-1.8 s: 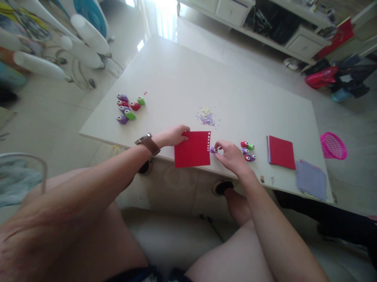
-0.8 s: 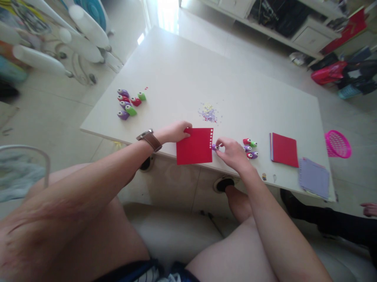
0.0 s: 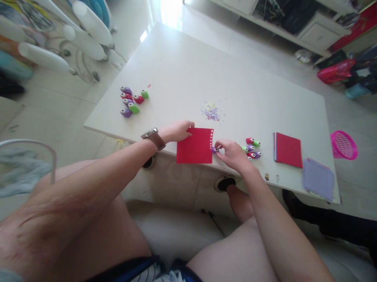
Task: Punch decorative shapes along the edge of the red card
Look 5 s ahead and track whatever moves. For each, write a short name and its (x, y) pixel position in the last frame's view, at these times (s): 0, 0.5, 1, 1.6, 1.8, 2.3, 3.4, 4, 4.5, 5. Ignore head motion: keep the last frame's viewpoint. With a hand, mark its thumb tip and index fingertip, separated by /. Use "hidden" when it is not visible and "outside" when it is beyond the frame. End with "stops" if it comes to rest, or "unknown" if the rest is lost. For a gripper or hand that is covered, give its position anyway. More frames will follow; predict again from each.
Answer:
purple craft punch: (216, 150) (216, 150) (216, 150) (215, 150) (215, 150) (214, 150) (215, 150) (214, 148) (224, 150) (223, 150)
left hand: (189, 134)/(192, 132) (188, 134)/(193, 132) (189, 134)/(193, 132) (201, 151)/(200, 147) (201, 151)/(200, 147) (204, 151)/(201, 146) (217, 147)/(204, 141) (203, 148)/(202, 143) (200, 151)/(202, 144) (200, 158)/(201, 149)

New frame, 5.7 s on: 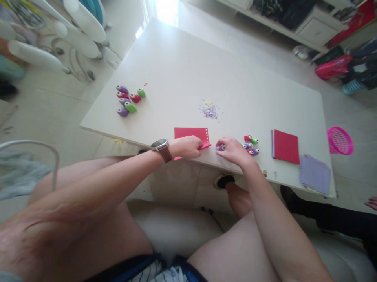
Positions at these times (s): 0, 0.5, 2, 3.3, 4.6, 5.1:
purple craft punch: (220, 147) (220, 150) (221, 149) (223, 147) (168, 119) (159, 115)
left hand: (196, 152)/(196, 155) (195, 150)/(195, 153) (191, 153)/(189, 149) (197, 150)/(196, 147) (166, 120)/(168, 120) (169, 122)/(171, 120)
right hand: (218, 151)/(215, 149) (214, 153)/(206, 149) (218, 143)/(212, 133) (225, 151)/(220, 146) (210, 149)/(207, 146) (211, 150)/(207, 147)

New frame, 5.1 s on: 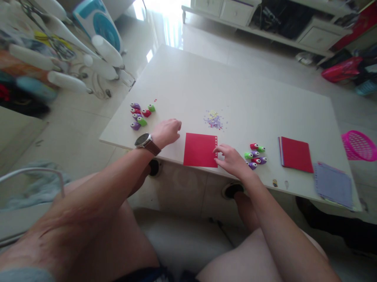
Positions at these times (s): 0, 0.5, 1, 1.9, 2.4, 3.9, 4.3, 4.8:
purple craft punch: (167, 127) (159, 123) (151, 120) stops
red craft punch: (254, 146) (254, 146) (243, 149) (223, 154) (221, 156) (219, 156) stops
left hand: (176, 133)/(178, 131) (167, 128)/(165, 122) (196, 149)/(201, 146) (203, 166)/(208, 164) (203, 162)/(205, 166) (204, 162)/(206, 165) (204, 161)/(206, 165) (204, 165)/(207, 165)
right hand: (217, 159)/(213, 156) (217, 159)/(214, 158) (237, 148)/(236, 145) (225, 157)/(220, 157) (222, 159)/(218, 158) (221, 159)/(217, 159) stops

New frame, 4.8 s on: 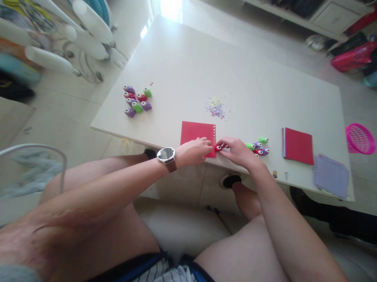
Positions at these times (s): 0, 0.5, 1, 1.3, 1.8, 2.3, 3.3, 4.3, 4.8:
red craft punch: (219, 147) (217, 148) (217, 147) (217, 147) (217, 147) (216, 147) (217, 146) (235, 143) (234, 146)
left hand: (204, 155)/(207, 156) (205, 149)/(205, 147) (206, 149)/(205, 147) (212, 149)/(206, 147) (220, 144)/(207, 145) (220, 144)/(207, 144) (219, 145)/(208, 141) (206, 143)/(206, 143) (206, 146)/(206, 144)
right hand: (220, 151)/(216, 150) (219, 150)/(215, 149) (220, 150)/(217, 149) (218, 149)/(217, 146) (214, 146)/(217, 145) (214, 146)/(218, 145) (213, 147)/(219, 147) (234, 146)/(230, 145) (233, 148)/(227, 149)

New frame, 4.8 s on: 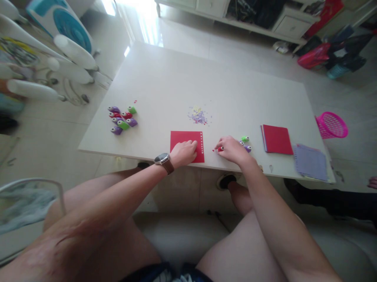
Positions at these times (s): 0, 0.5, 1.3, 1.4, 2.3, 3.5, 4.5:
red craft punch: (220, 148) (220, 148) (220, 149) (220, 149) (220, 149) (220, 149) (212, 142)
left hand: (194, 152)/(194, 150) (194, 151)/(195, 149) (205, 166)/(207, 161) (205, 165)/(204, 165) (191, 132)/(192, 134) (132, 94)/(132, 91) (198, 146)/(202, 139)
right hand: (220, 150)/(215, 151) (218, 157)/(211, 156) (214, 150)/(212, 149) (214, 150)/(211, 149) (215, 150)/(212, 150) (223, 143)/(220, 143) (212, 145)/(211, 143)

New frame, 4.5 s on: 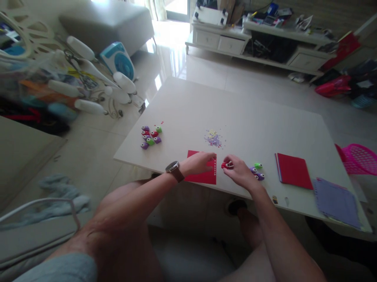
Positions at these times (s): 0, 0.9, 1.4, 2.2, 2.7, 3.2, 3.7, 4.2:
red craft punch: (225, 165) (174, 134) (165, 134) stops
green craft punch: (250, 172) (250, 172) (250, 172) (250, 172) (250, 172) (250, 172) (244, 172) (230, 173)
left hand: (211, 167)/(216, 160) (175, 136)/(175, 135) (159, 128)/(156, 126) (161, 129)/(160, 122) (165, 137)/(167, 139) (186, 147)/(188, 146) (205, 181)/(210, 175) (203, 184)/(213, 178)
right hand: (225, 168)/(223, 165) (218, 166)/(215, 162) (220, 166)/(217, 164) (223, 167)/(221, 166) (223, 168)/(221, 168) (243, 166)/(240, 165) (249, 175)/(240, 171) (235, 175)/(228, 174)

